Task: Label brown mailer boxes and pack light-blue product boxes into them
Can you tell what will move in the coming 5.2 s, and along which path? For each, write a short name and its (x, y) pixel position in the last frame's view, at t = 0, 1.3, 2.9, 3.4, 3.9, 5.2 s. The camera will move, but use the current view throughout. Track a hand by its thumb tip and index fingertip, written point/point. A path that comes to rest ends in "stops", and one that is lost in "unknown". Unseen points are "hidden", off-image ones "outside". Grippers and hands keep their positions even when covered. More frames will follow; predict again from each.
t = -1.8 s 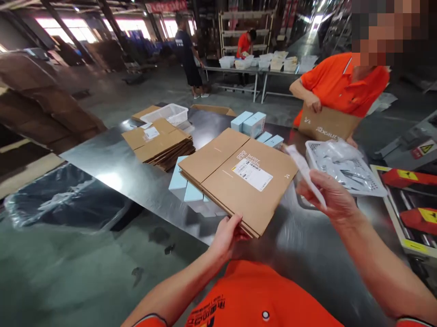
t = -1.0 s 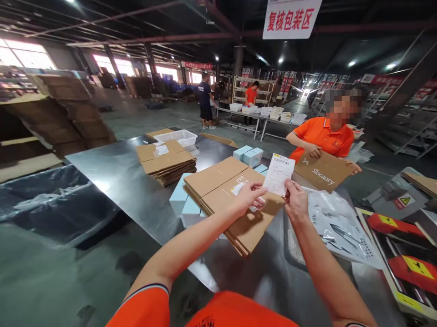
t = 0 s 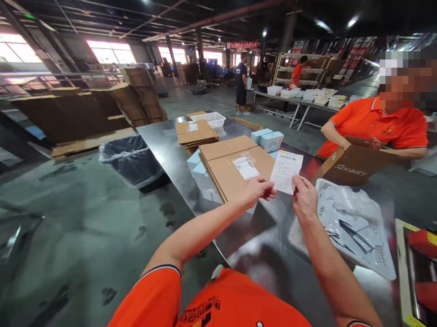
white paper label slip: (286, 172) (150, 139) (191, 110) (196, 113) (193, 106) hidden
stack of flat brown mailer boxes: (236, 169) (236, 169) (236, 169) (236, 169) (236, 169) (245, 180)
left hand: (275, 184)/(271, 186) (152, 152)/(149, 151) (189, 114)/(190, 114) (200, 110)/(202, 112) (192, 101)/(192, 104) (238, 139)/(232, 146)
right hand: (292, 175)/(292, 176) (151, 125)/(161, 128) (193, 113)/(199, 116) unknown

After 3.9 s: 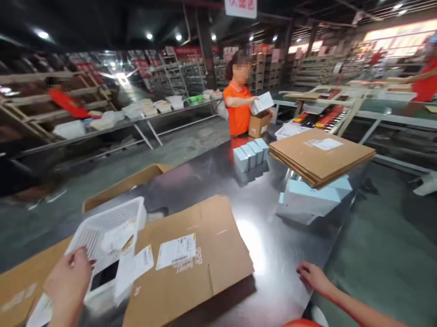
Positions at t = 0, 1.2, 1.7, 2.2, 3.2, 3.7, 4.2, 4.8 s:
stack of flat brown mailer boxes: (321, 154) (324, 157) (342, 147) (335, 185) (319, 193) (341, 224) (319, 263) (295, 251)
left hand: (98, 235)/(105, 242) (314, 140)/(309, 151) (359, 143)/(349, 151) (375, 188)/(364, 190) (370, 194)/(364, 203) (397, 208)/(397, 217) (379, 245)/(378, 251) (354, 240)/(354, 248)
right hand: (298, 272)/(302, 278) (351, 143)/(339, 148) (347, 141)/(335, 144) unknown

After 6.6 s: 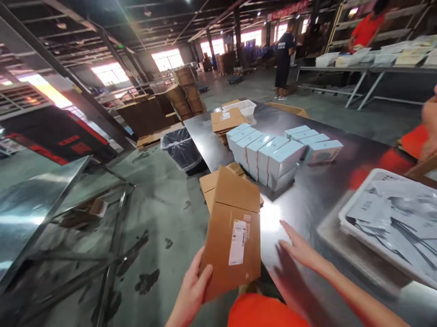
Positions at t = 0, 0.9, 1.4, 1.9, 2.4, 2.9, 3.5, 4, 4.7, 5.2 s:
labeled brown mailer box: (232, 236) (337, 283) (346, 271) (341, 263) (307, 229) (327, 257) (316, 254) (316, 254) (315, 252) (305, 245)
left hand: (213, 259)/(210, 244) (296, 222)/(290, 226) (321, 265)/(306, 224) (323, 265)/(327, 229) (286, 201)/(281, 193) (272, 230)/(287, 236) (266, 233)/(282, 239) (266, 235)/(283, 241) (264, 225)/(267, 223) (278, 212)/(282, 203)
right hand: (281, 239)/(277, 221) (368, 320)/(408, 277) (397, 277)/(356, 259) (361, 269)/(348, 251) (328, 250)/(322, 248) (361, 262)/(355, 249) (343, 254)/(341, 243) (343, 254)/(341, 244) (302, 264)/(292, 248) (299, 155)/(293, 141)

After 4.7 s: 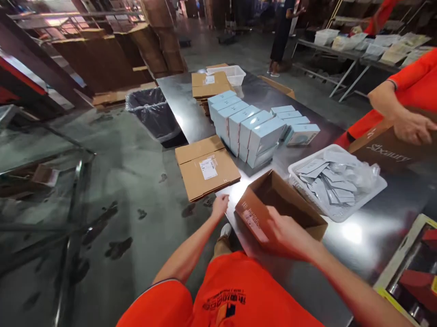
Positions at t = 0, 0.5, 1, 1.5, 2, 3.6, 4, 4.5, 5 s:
labeled brown mailer box: (279, 216) (271, 210) (274, 216) (272, 225) (273, 223) (276, 209) (273, 226) stops
light-blue product box: (266, 138) (266, 139) (321, 136) (342, 175) (325, 178) (273, 231) stops
light-blue product box: (264, 158) (264, 158) (264, 158) (264, 158) (264, 158) (283, 148) (332, 174) (330, 184) (321, 183)
left hand: (239, 196)/(242, 194) (252, 182)/(258, 175) (254, 183)/(258, 178) (255, 186)/(255, 178) (255, 187)/(255, 177) (255, 181)/(261, 177) (257, 186)/(259, 178) stops
right hand: (266, 225)/(260, 214) (282, 131)/(278, 116) (320, 146)/(327, 145) (355, 188)/(358, 191) (342, 193)/(340, 194) (289, 153)/(293, 147) (349, 183)/(355, 188) (351, 198)/(352, 198) (342, 199)/(340, 196)

